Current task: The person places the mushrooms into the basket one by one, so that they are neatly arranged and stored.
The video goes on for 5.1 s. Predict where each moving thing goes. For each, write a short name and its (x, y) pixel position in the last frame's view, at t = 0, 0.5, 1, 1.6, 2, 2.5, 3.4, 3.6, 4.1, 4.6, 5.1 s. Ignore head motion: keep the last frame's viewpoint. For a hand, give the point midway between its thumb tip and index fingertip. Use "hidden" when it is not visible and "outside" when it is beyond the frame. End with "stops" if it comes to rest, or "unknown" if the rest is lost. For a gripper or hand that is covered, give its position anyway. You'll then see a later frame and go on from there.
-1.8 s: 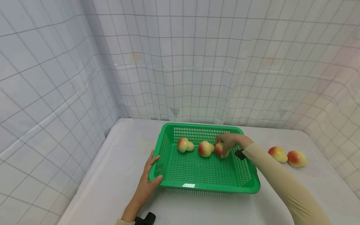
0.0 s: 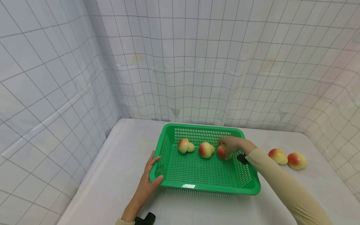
right hand: (217, 152) (217, 153) (216, 151) (258, 133) (285, 139) (291, 148) (289, 155) (290, 155) (291, 158) stops

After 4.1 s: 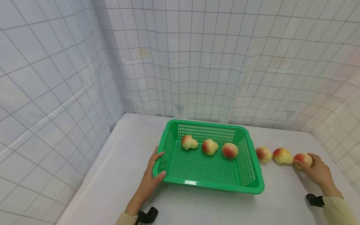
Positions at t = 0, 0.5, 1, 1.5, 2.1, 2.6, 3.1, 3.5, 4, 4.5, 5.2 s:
red and yellow toy mushroom: (303, 161) (304, 162) (305, 163) (301, 160) (284, 158) (272, 160) (270, 160) (264, 160) (250, 157) (232, 147) (203, 144)
right hand: (297, 158) (297, 160) (298, 160) (293, 157) (274, 155) (263, 159) (261, 159) (253, 159) (240, 157) (223, 148) (194, 146)

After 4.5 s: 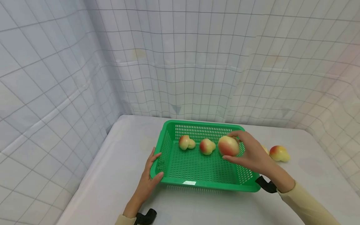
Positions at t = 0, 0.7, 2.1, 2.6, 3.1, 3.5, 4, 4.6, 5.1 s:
red and yellow toy mushroom: (229, 146) (200, 144) (185, 160) stops
right hand: (220, 148) (191, 145) (178, 162) (176, 162) (175, 161) (175, 159) (175, 157) (193, 151) (230, 139)

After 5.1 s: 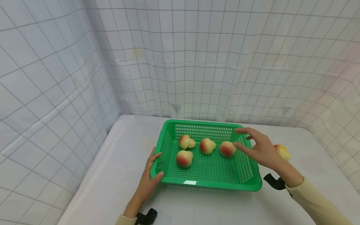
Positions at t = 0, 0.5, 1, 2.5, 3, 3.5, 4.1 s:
right hand: (229, 138) (268, 131) (276, 141) (274, 148) (274, 150) (274, 151) (277, 150)

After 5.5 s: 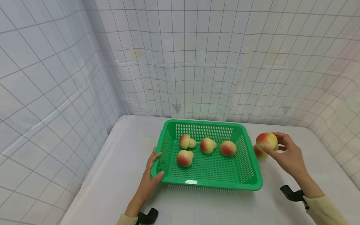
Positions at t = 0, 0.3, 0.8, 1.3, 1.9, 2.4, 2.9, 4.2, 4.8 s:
red and yellow toy mushroom: (267, 142) (261, 143) (250, 144) (235, 145) (225, 148) (219, 151) (213, 155) (205, 162) (204, 163)
right hand: (261, 141) (254, 142) (242, 143) (227, 145) (216, 149) (211, 153) (204, 156) (198, 163) (197, 164)

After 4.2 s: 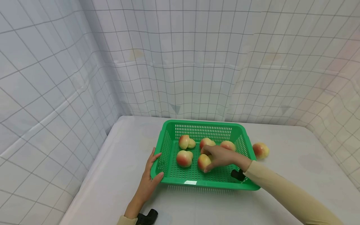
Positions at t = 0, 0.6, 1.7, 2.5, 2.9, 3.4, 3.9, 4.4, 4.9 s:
right hand: (197, 163) (196, 164) (196, 164) (209, 150) (232, 134) (257, 129) (265, 137) (263, 141) (260, 144)

